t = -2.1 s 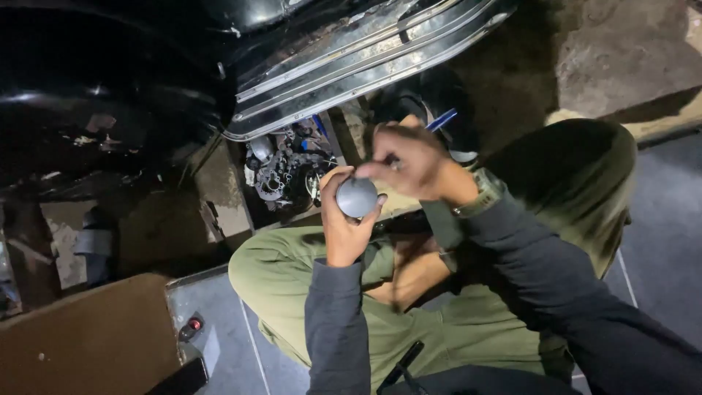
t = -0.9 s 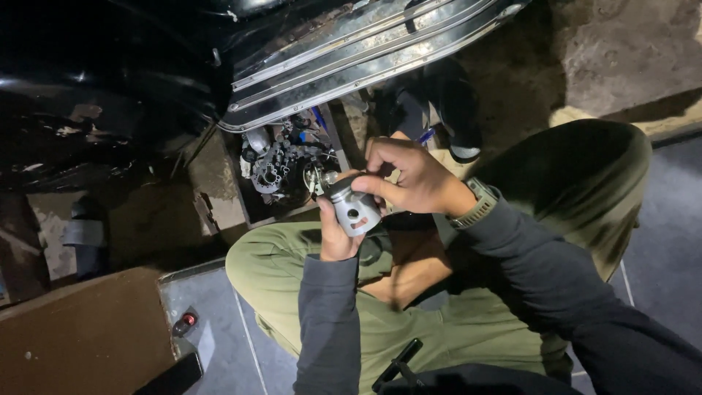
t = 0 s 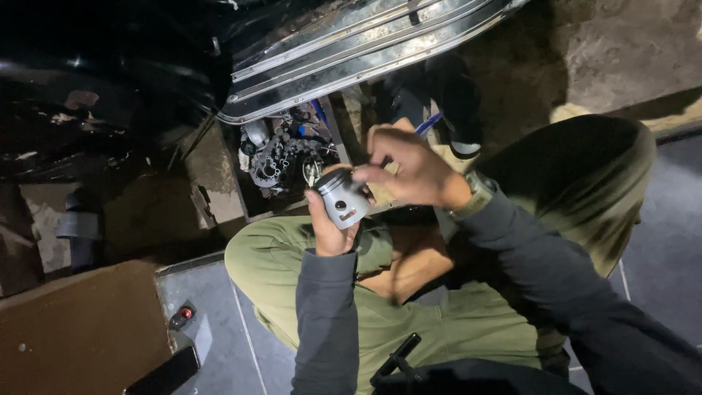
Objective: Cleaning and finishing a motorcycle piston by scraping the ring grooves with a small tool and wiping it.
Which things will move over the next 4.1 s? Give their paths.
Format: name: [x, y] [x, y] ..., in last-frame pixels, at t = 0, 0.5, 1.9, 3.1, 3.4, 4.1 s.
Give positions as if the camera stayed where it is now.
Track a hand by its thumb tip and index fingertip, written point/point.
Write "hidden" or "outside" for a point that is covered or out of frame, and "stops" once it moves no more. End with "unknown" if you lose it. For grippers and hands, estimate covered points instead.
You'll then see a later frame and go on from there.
left hand: [300, 193]/[345, 167] [312, 187]/[351, 167] [317, 179]/[338, 151] [309, 176]/[343, 157] stops
right hand: [355, 177]/[379, 168] [357, 183]/[382, 173] [355, 172]/[380, 164] [344, 183]/[370, 171] [341, 193]/[368, 181] [339, 199]/[367, 186]

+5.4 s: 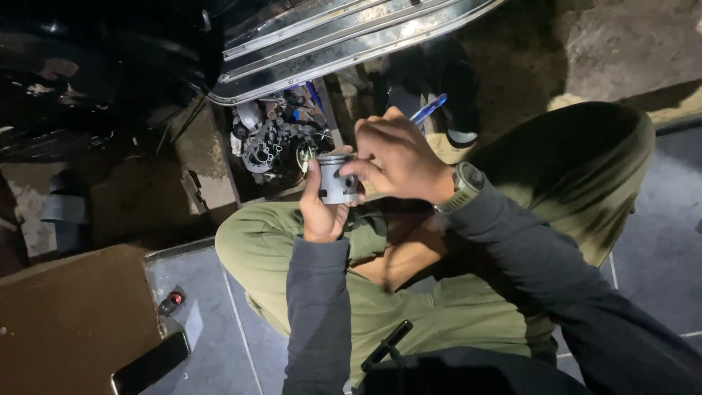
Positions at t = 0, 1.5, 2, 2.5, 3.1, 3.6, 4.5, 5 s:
silver motorcycle piston: [338, 179] [335, 174] [336, 174] [335, 171] [331, 176] [331, 175] [330, 178] [311, 189]
small blue-handled scraping tool: [401, 129] [403, 132] [403, 137] [398, 133] [398, 132] [395, 135] [377, 162] [353, 183]
left hand: [302, 159]/[344, 149] [302, 167]/[326, 132] [305, 168]/[323, 132] [297, 167]/[328, 132] [286, 176]/[328, 137] [287, 169]/[327, 134] [287, 173]/[325, 141] [270, 190]/[303, 160]
right hand: [340, 176]/[368, 162] [351, 161]/[381, 158] [344, 179]/[376, 171] [348, 174]/[377, 165] [348, 165]/[377, 161] [350, 165]/[377, 160] [339, 189]/[360, 184] [319, 196]/[339, 194]

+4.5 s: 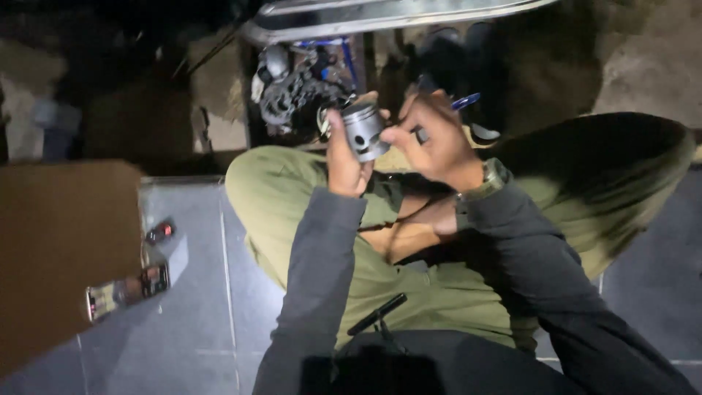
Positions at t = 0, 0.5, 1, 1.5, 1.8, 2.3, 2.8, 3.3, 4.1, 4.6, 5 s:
silver motorcycle piston: [364, 132] [345, 138] [339, 138] [349, 134] [350, 136] [355, 141] [359, 144] [363, 140] [368, 136] stops
small blue-handled scraping tool: [428, 115] [402, 129] [396, 130] [395, 135] [404, 128] [413, 119] [439, 108] [436, 113] [433, 116] [444, 109] [447, 109]
left hand: [325, 116]/[367, 93] [304, 129]/[343, 106] [300, 131]/[336, 104] [314, 126]/[346, 103] [313, 130]/[347, 115] [317, 132]/[349, 112] [319, 128]/[360, 108] [331, 124]/[358, 105] [340, 121]/[351, 105] stops
right hand: [383, 135]/[404, 136] [361, 138]/[384, 138] [365, 133]/[381, 131] [362, 148]/[382, 146] [363, 138]/[386, 138] [369, 140]/[393, 138] [388, 126]/[416, 120] [384, 136]/[409, 133] [391, 134]/[417, 130] stops

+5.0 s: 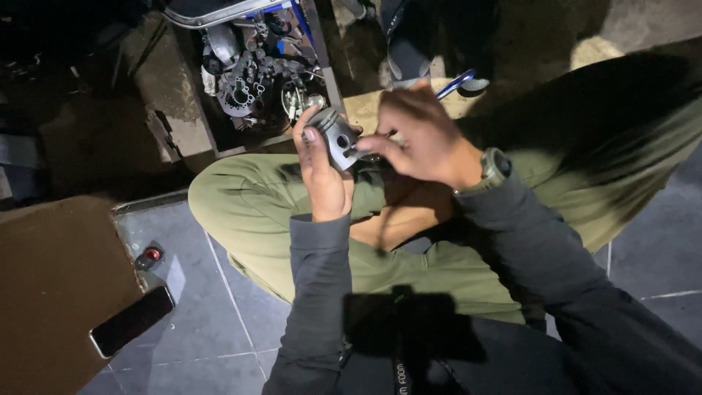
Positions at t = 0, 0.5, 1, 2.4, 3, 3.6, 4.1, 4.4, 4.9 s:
small blue-handled scraping tool: [419, 111] [419, 111] [408, 115] [417, 110] [412, 109] [408, 121] [405, 118] [419, 114] [448, 115]
left hand: [303, 131]/[309, 109] [293, 132]/[308, 107] [296, 131]/[308, 106] [291, 134]/[309, 110] [281, 143]/[308, 111] [291, 138]/[316, 110] [293, 139]/[324, 106] [292, 138]/[328, 103] [291, 134]/[331, 94]
right hand: [356, 147]/[386, 137] [352, 152]/[382, 141] [340, 164]/[371, 150] [349, 154]/[381, 142] [344, 155]/[375, 143] [347, 156]/[378, 150] [348, 163]/[379, 152] [352, 157]/[379, 149] [372, 167]/[397, 154]

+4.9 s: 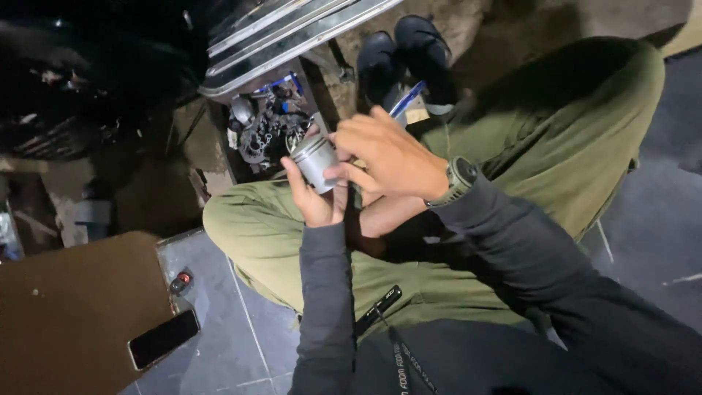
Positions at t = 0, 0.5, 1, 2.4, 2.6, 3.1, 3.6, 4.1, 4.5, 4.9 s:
silver motorcycle piston: [317, 162] [320, 162] [332, 145] [345, 148] [344, 149] [346, 147] [342, 148] [342, 149] [343, 147] [348, 146]
small blue-handled scraping tool: [382, 123] [390, 117] [387, 116] [375, 113] [383, 108] [374, 114] [380, 111] [378, 114] [373, 117] [372, 115]
left hand: [278, 162]/[310, 127] [273, 153]/[310, 113] [293, 140]/[324, 108] [312, 138]/[339, 112] [303, 139]/[339, 113] [308, 138]/[338, 117] [303, 141]/[339, 117] [305, 142]/[339, 118] [305, 140]/[338, 116] [310, 138]/[338, 115]
right hand: [327, 173]/[348, 160] [348, 129]/[373, 126] [355, 119]/[378, 122] [349, 130]/[371, 122] [353, 116]/[377, 108] [348, 131]/[370, 122] [349, 124]/[375, 115] [349, 127]/[372, 115] [349, 130]/[371, 122] [348, 131]/[371, 122]

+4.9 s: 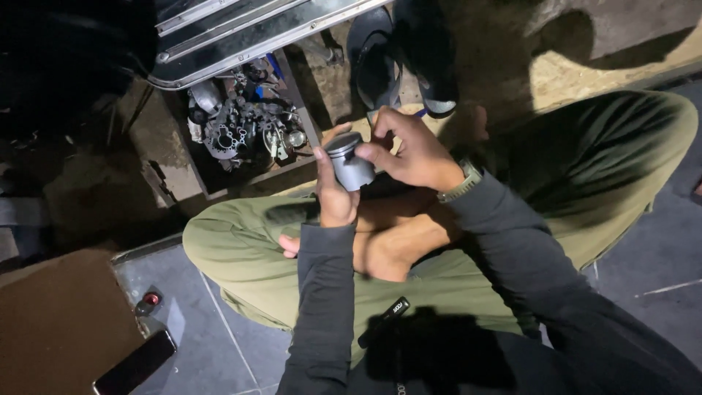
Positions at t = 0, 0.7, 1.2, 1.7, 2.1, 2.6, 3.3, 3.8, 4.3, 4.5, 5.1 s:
left hand: [308, 152]/[339, 125] [305, 152]/[339, 126] [294, 155]/[341, 122] [301, 155]/[342, 126] [304, 154]/[339, 130] [295, 155]/[344, 127] [296, 155]/[343, 126] [296, 154]/[344, 124] [306, 152]/[347, 124] [293, 155]/[342, 124] [297, 155]/[343, 126]
right hand: [358, 150]/[383, 141] [355, 157]/[378, 145] [365, 138]/[390, 130] [356, 154]/[380, 145] [352, 159]/[378, 146] [361, 146]/[385, 138] [361, 144]/[387, 133] [364, 141]/[391, 130] [357, 152]/[382, 139] [364, 138]/[390, 130] [358, 143]/[385, 136]

